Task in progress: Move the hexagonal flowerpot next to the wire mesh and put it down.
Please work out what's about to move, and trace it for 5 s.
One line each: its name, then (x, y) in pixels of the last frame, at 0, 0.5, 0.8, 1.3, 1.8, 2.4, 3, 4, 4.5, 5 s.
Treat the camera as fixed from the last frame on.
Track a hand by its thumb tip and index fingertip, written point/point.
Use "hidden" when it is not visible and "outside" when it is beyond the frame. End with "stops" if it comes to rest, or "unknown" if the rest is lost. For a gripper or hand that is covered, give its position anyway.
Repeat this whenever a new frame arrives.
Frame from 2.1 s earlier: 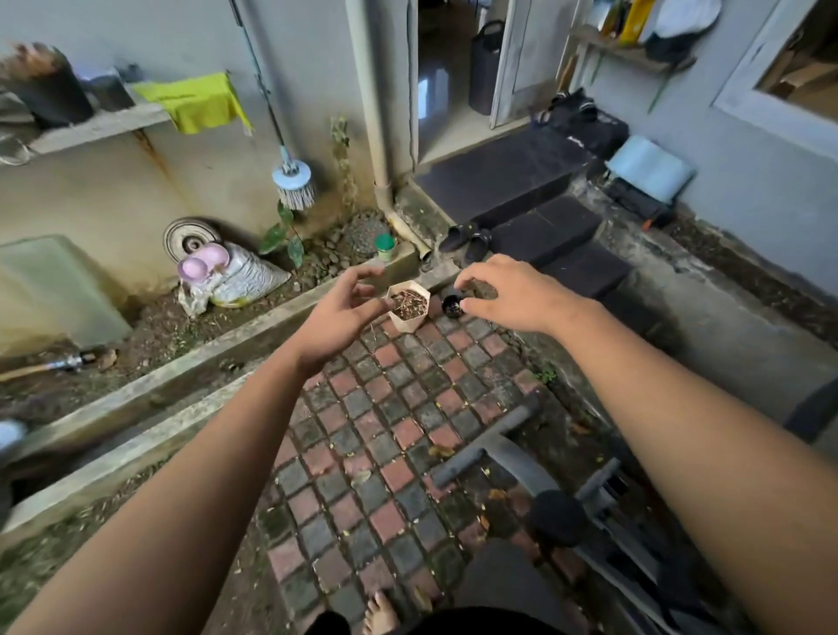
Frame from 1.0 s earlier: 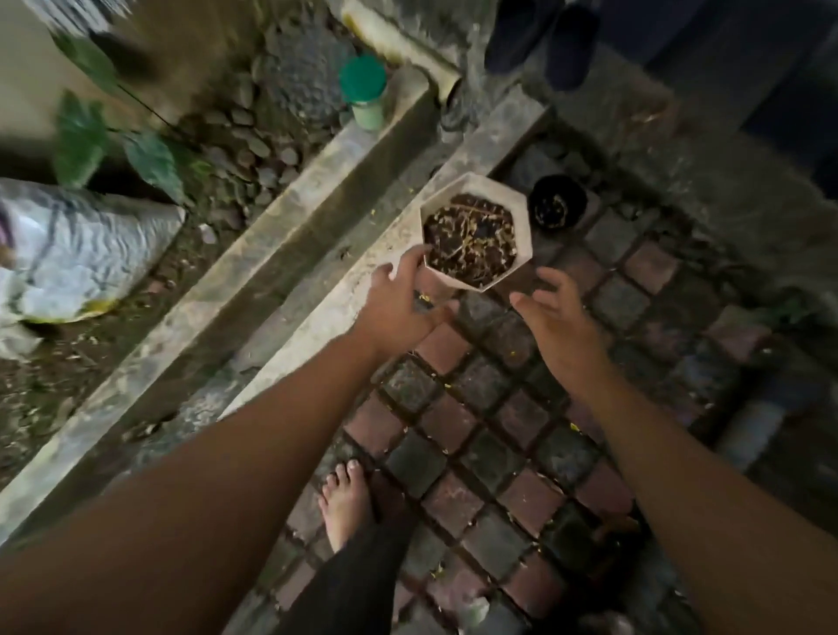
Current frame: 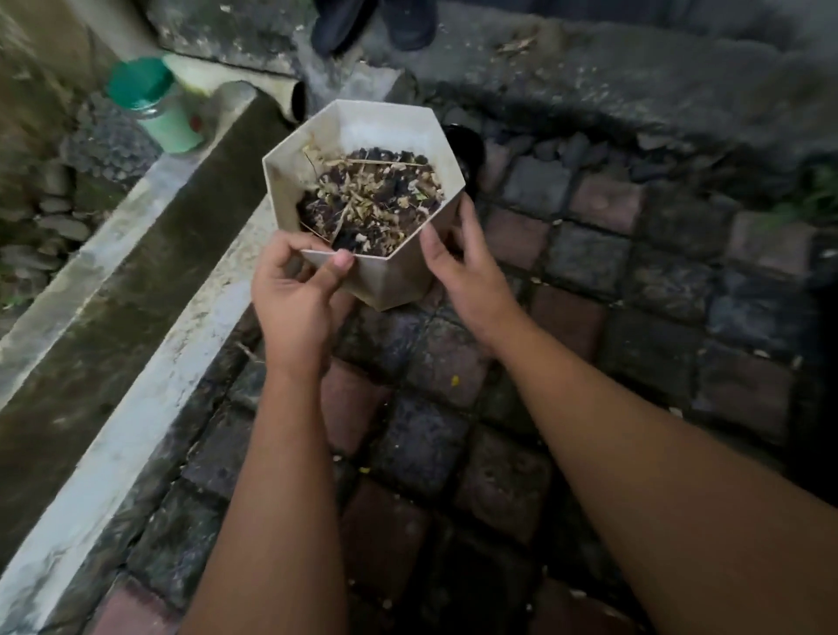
white hexagonal flowerpot: (367, 203) (408, 193) (411, 197) (408, 189) (455, 7) outside hidden hidden hidden hidden
left hand: (345, 266)/(328, 264) (433, 297)/(321, 216) (448, 286)/(328, 202) (419, 272)/(330, 198) (424, 102)/outside outside unknown
right hand: (422, 236)/(447, 193) (437, 278)/(484, 226) (430, 287)/(479, 226) (430, 260)/(475, 212) (526, 66)/(569, 26) outside unknown

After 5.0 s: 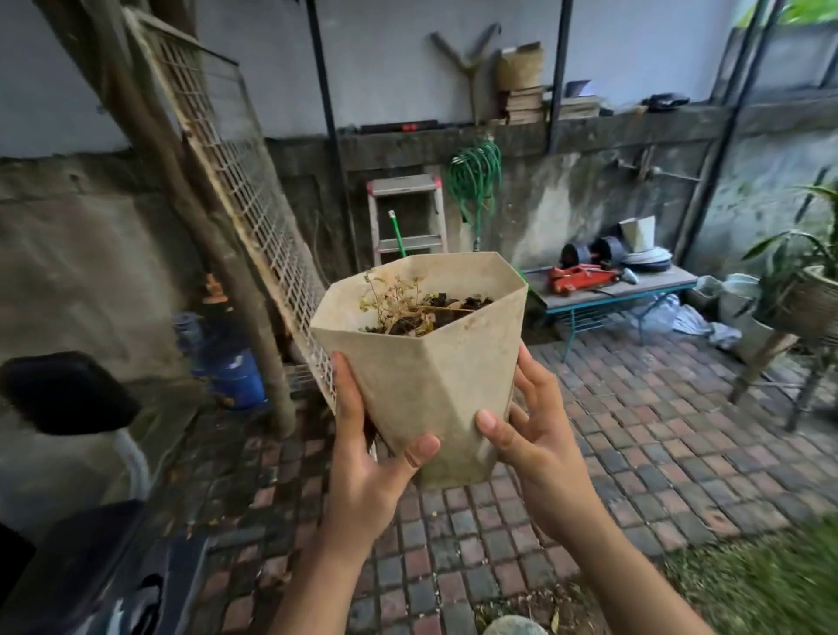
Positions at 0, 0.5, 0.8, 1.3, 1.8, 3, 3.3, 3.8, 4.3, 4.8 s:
white hexagonal flowerpot: (426, 367) (500, 256) (503, 236) (472, 219) (461, 214) (415, 399) (406, 421) (405, 431) (401, 444) (405, 435)
left hand: (448, 451)/(332, 349) (510, 293)/(454, 241) (518, 264)/(475, 229) (486, 227)/(447, 216) (471, 215)/(442, 209) (421, 391)/(412, 404) (412, 421)/(405, 430) (410, 434)/(403, 441) (411, 452)/(408, 451) (408, 440)/(408, 443)
right hand: (477, 422)/(508, 342) (525, 282)/(544, 253) (523, 250)/(527, 233) (492, 234)/(486, 214) (476, 222)/(460, 215) (420, 399)/(406, 396) (410, 419)/(398, 414) (407, 429)/(400, 421) (407, 442)/(401, 435) (408, 426)/(393, 429)

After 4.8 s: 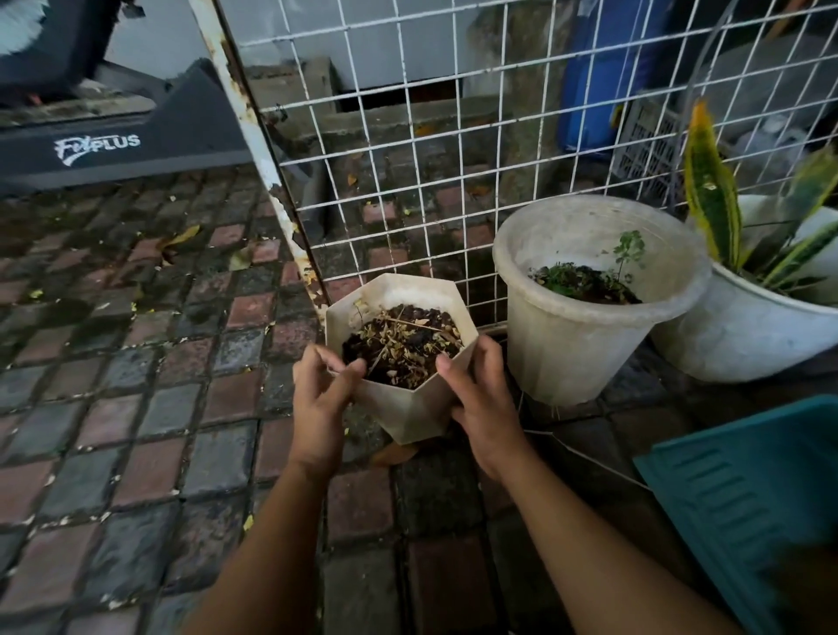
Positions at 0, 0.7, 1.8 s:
left hand: (366, 367)/(349, 368) (401, 363)/(355, 321) (377, 361)/(347, 335)
right hand: (433, 357)/(453, 326) (442, 344)/(478, 295) (451, 346)/(472, 311)

